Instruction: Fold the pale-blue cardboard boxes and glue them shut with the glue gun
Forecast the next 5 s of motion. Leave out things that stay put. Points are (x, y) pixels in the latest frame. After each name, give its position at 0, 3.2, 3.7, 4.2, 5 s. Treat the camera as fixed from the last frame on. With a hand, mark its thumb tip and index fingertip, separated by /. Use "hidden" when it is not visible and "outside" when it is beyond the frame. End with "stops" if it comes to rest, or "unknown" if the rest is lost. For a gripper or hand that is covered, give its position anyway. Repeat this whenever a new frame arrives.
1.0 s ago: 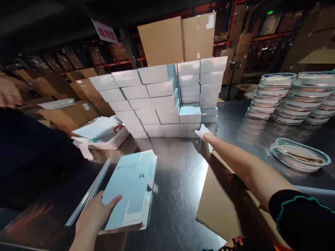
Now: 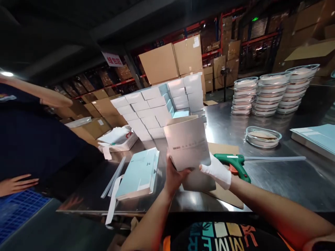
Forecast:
pale-blue cardboard box: (187, 144) (192, 168) (193, 162) (194, 162) (205, 171)
green glue gun: (231, 162) hidden (210, 144) (220, 143) hidden
left hand: (187, 167)/(171, 149) (190, 156)/(182, 149) (193, 159)/(184, 151) (191, 161)/(182, 153) (193, 165)/(188, 155)

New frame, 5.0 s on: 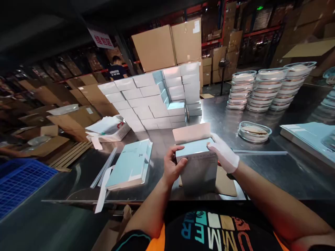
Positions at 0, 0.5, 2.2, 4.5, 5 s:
pale-blue cardboard box: (197, 163) (188, 155) (198, 163) (192, 164) (190, 163)
green glue gun: hidden hidden hidden (228, 148) (221, 143)
wrapped oval dish set: (254, 132) (254, 132) (239, 155) hidden hidden
left hand: (185, 157)/(181, 148) (182, 163)/(184, 155) (195, 179)/(184, 161) (185, 164)/(180, 156) (182, 159)/(179, 153)
right hand: (206, 141)/(201, 136) (201, 157)/(195, 153) (231, 145)/(233, 150) (219, 161)/(212, 152) unknown

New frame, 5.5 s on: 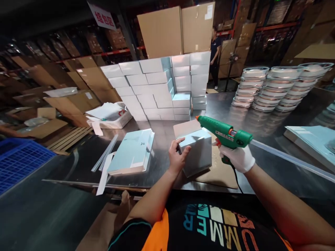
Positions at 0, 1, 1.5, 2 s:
green glue gun: (224, 132) (227, 144) (228, 149) hidden
left hand: (189, 146)/(185, 140) (194, 151)/(188, 144) (188, 147)/(185, 139) (191, 153)/(187, 141)

